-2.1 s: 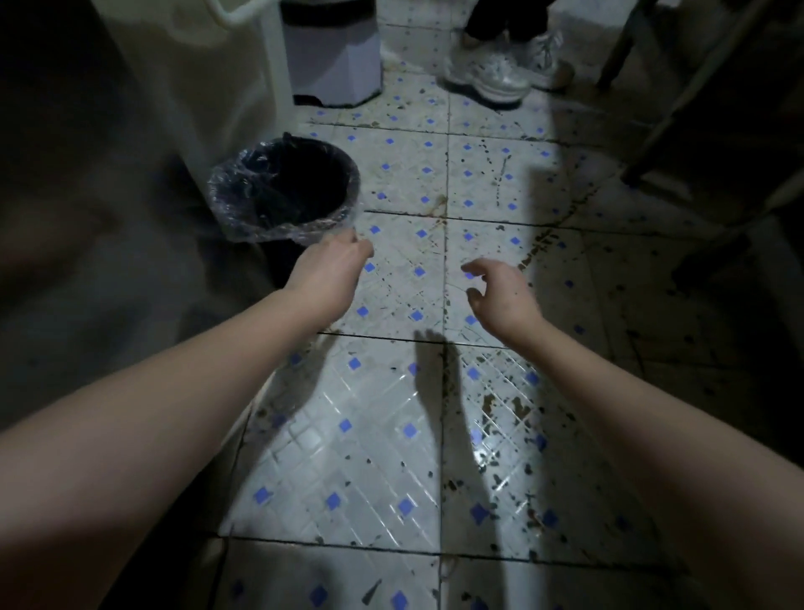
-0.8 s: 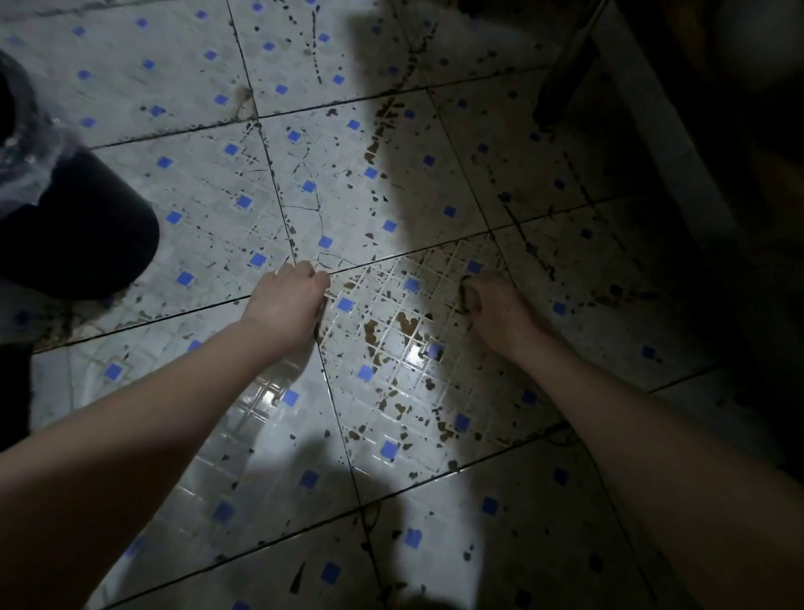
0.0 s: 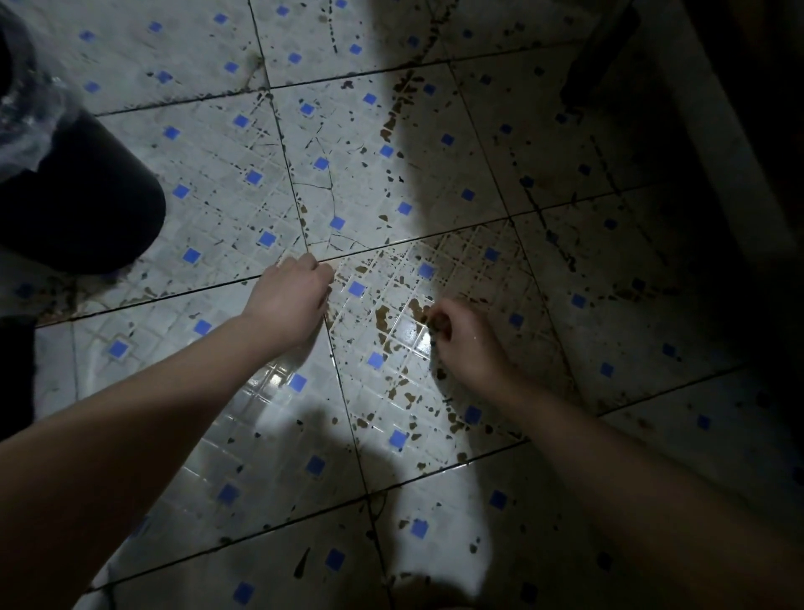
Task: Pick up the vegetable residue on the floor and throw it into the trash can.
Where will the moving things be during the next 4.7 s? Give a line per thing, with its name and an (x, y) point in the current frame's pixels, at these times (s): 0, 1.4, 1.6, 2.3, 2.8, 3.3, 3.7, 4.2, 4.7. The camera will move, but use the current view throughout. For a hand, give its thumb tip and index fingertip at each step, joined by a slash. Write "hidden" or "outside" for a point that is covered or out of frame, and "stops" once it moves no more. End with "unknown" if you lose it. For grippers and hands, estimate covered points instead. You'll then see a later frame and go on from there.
small dark vegetable scrap: (438, 323) (423, 313) (409, 313) (188, 148) outside outside hidden hidden hidden
left hand: (324, 285)/(323, 274) (294, 289)/(308, 266) (284, 290)/(299, 265) (40, 175)/(60, 142) outside outside outside unknown
right hand: (437, 338)/(424, 323) (438, 326)/(427, 314) (430, 319)/(417, 308) (260, 170)/(236, 166) outside outside outside unknown

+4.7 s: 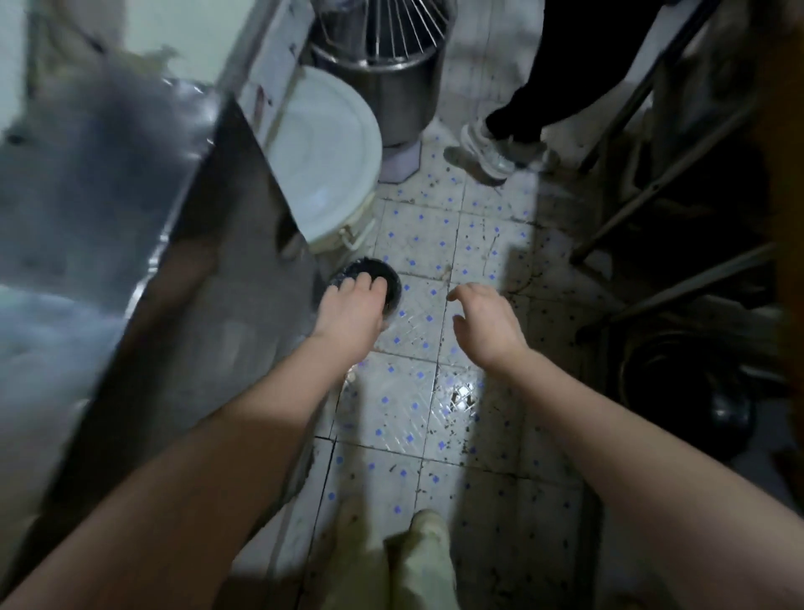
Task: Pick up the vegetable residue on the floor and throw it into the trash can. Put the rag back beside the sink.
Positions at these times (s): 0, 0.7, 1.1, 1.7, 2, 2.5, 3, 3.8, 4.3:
left hand: (375, 305)/(374, 283) outside unknown
right hand: (464, 313)/(450, 292) (350, 276)/(307, 242) outside unknown

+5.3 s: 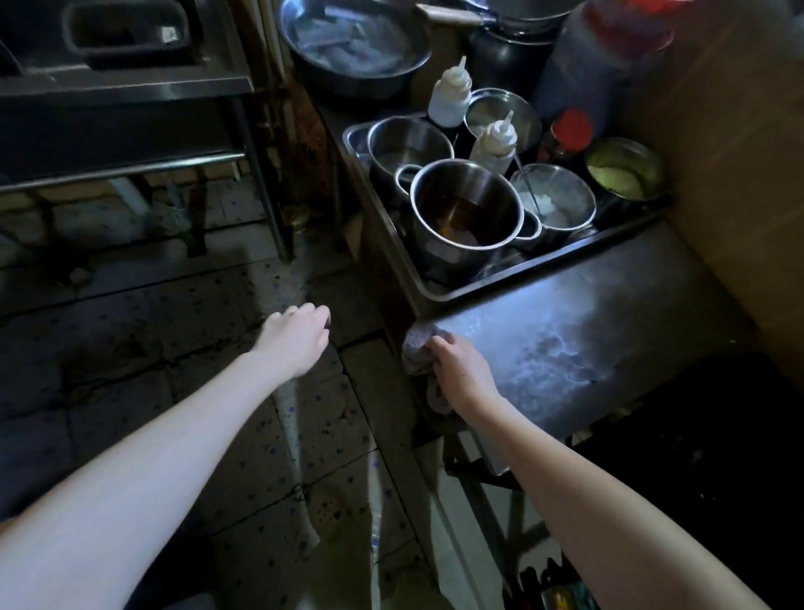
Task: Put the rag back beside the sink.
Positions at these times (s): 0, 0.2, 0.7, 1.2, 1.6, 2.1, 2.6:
gray rag: (422, 355) (371, 326) (262, 235) (173, 113) (143, 62) (144, 77) (144, 76)
left hand: (327, 323)/(322, 319) (273, 303)/(270, 299) (88, 240)/(92, 241) outside outside (17, 23)/(27, 34) (23, 10)/(32, 21)
right hand: (440, 366)/(431, 353) (394, 342)/(379, 322) (281, 230)/(259, 212) (185, 101)/(163, 87) (150, 39)/(129, 28) (149, 60)/(136, 48) (146, 62)/(137, 50)

